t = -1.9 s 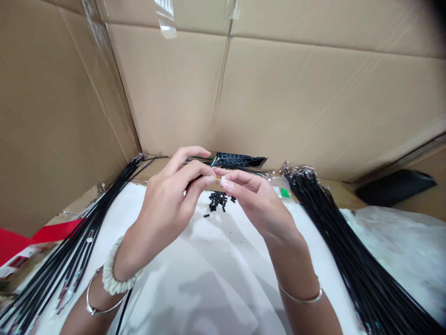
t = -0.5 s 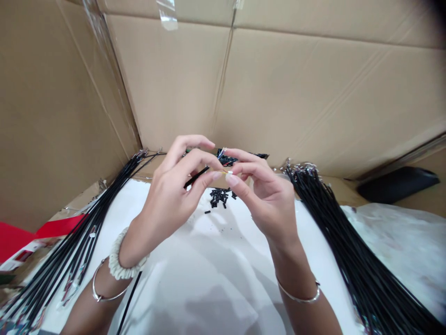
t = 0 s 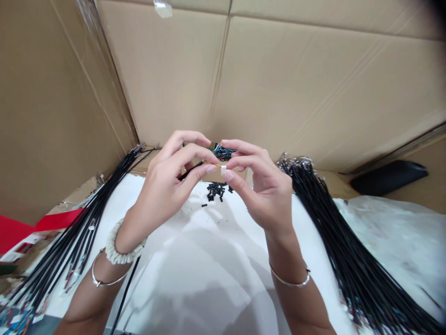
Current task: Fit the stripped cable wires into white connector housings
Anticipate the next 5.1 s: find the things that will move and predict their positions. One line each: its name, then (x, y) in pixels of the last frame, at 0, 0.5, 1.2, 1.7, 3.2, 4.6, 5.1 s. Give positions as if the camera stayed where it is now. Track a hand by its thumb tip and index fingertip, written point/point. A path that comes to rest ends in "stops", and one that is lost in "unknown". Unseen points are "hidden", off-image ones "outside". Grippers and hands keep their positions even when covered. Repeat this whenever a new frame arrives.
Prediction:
black cable with stripped colored wires: (133, 273) (147, 258) (152, 258) (155, 259) (147, 271) (139, 278) (140, 277)
small white connector housing: (224, 170) (232, 177) (209, 147) (219, 155) (219, 149) (236, 172) (234, 172)
left hand: (211, 164)/(216, 165) (225, 173)/(224, 175) (217, 154)/(205, 157) (224, 161)/(213, 164) (224, 166)/(220, 169) (220, 179)/(223, 180) (218, 179)/(222, 181)
right hand: (222, 170)/(222, 175) (226, 160)/(226, 170) (222, 162)/(221, 172) (228, 160)/(229, 161) (231, 156)/(232, 159) (233, 169)/(232, 180) (231, 170)/(231, 182)

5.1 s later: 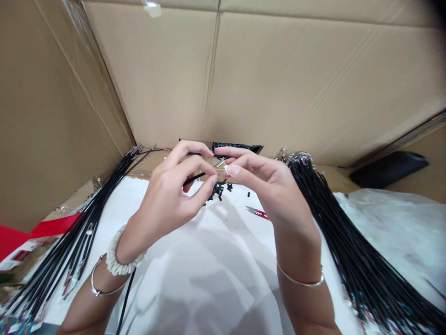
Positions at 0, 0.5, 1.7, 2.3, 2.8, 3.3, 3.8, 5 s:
small white connector housing: (227, 169) (225, 171) (230, 173) (215, 151) (217, 149) (211, 145) (228, 158) (228, 170)
left hand: (212, 177)/(216, 179) (212, 174)/(213, 178) (217, 174)/(220, 178) (210, 162)/(211, 155) (218, 166)/(220, 166) (216, 161)/(217, 165) (222, 174)/(223, 177) (215, 177)/(217, 181)
right hand: (224, 167)/(224, 180) (221, 169)/(223, 181) (226, 155)/(223, 155) (223, 157)/(224, 163) (226, 159)/(224, 169) (225, 156)/(224, 162) (236, 154)/(231, 167) (226, 168)/(232, 181)

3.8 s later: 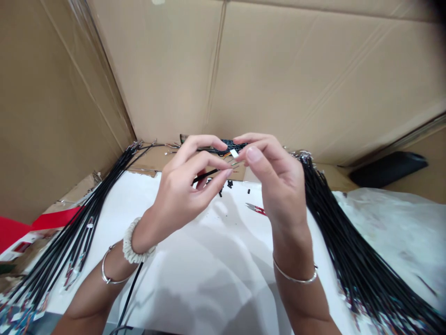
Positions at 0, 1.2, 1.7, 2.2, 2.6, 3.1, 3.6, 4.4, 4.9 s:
black cable with stripped colored wires: (138, 272) (134, 276) (135, 275) (134, 276) (136, 277) (136, 276) (140, 268) (173, 254) (170, 252)
small white connector housing: (234, 153) (233, 165) (231, 165) (229, 166) (228, 167) (229, 161) (225, 158) (224, 156) (221, 153)
left hand: (227, 169)/(228, 171) (220, 172)/(221, 176) (220, 171)/(219, 176) (219, 169)/(220, 174) (218, 167)/(222, 172) (219, 161)/(221, 156) (221, 159)/(217, 160) (227, 160)/(219, 162) (223, 158)/(215, 161)
right hand: (243, 149)/(237, 162) (231, 163)/(237, 176) (229, 166)/(231, 175) (228, 165)/(230, 176) (227, 167)/(226, 176) (228, 161)/(227, 169) (225, 157)/(223, 164) (235, 153)/(233, 146) (225, 156)/(227, 160)

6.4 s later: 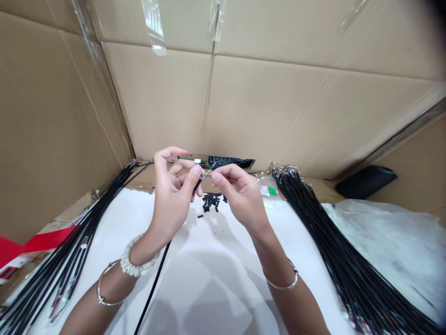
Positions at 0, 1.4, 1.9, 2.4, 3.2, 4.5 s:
black cable with stripped colored wires: (162, 262) (148, 287) (150, 275) (139, 283) (135, 270) (159, 262)
small white connector housing: (197, 161) (209, 165) (205, 162) (205, 166) (208, 174) (206, 166)
left hand: (205, 167)/(187, 159) (210, 178)/(215, 179) (213, 174)/(212, 178) (211, 177)/(211, 181) (213, 182)/(208, 195) (213, 176)/(210, 183)
right hand: (212, 173)/(211, 178) (218, 174)/(216, 182) (219, 176)/(216, 182) (217, 177)/(210, 181) (209, 184)/(208, 190) (215, 180)/(213, 192)

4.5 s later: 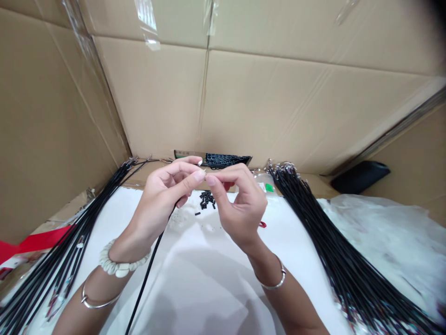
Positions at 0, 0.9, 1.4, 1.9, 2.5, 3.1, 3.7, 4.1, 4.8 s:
black cable with stripped colored wires: (152, 259) (171, 259) (181, 263) (180, 263) (175, 265) (175, 260) (170, 261) (170, 265) (180, 262)
small white connector housing: (200, 163) (215, 170) (219, 175) (218, 174) (216, 175) (215, 177) (217, 173) (216, 172) (214, 178)
left hand: (207, 172)/(204, 180) (224, 184)/(211, 195) (221, 184)/(218, 190) (219, 182)/(216, 186) (216, 181)/(214, 187) (218, 183)/(216, 189) (221, 180)/(215, 188) (214, 181)/(217, 181) (218, 184)/(215, 190)
right hand: (209, 176)/(207, 188) (213, 171)/(216, 176) (218, 175)/(221, 182) (217, 173)/(219, 182) (214, 173)/(217, 182) (213, 179)/(218, 186) (214, 174)/(219, 183) (215, 171)/(219, 180) (213, 179)/(217, 185)

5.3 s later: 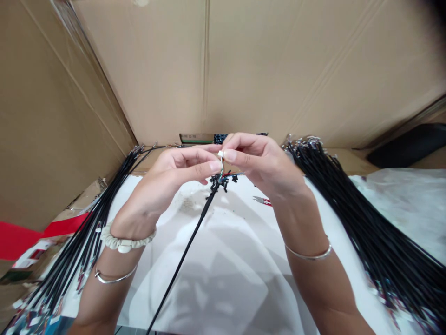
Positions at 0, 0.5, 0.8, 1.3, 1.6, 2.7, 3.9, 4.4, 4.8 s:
black cable with stripped colored wires: (186, 250) (186, 252) (185, 253) (185, 253) (186, 253) (182, 248) (169, 254) (160, 255) (160, 254)
small white connector housing: (221, 154) (220, 156) (220, 156) (222, 156) (221, 157) (220, 146) (218, 142) (214, 136) (221, 138)
left hand: (227, 163)/(218, 178) (229, 164)/(223, 172) (226, 165)/(222, 172) (228, 167)/(221, 173) (229, 169)/(219, 176) (225, 155)/(225, 161) (213, 149)/(214, 157) (208, 145)/(212, 151) (211, 151)/(221, 149)
right hand: (219, 153)/(225, 161) (219, 156)/(227, 162) (219, 157)/(227, 163) (219, 156)/(227, 162) (220, 157)/(227, 163) (216, 146)/(227, 155) (216, 141)/(222, 148) (225, 130)/(227, 145) (222, 133)/(226, 145)

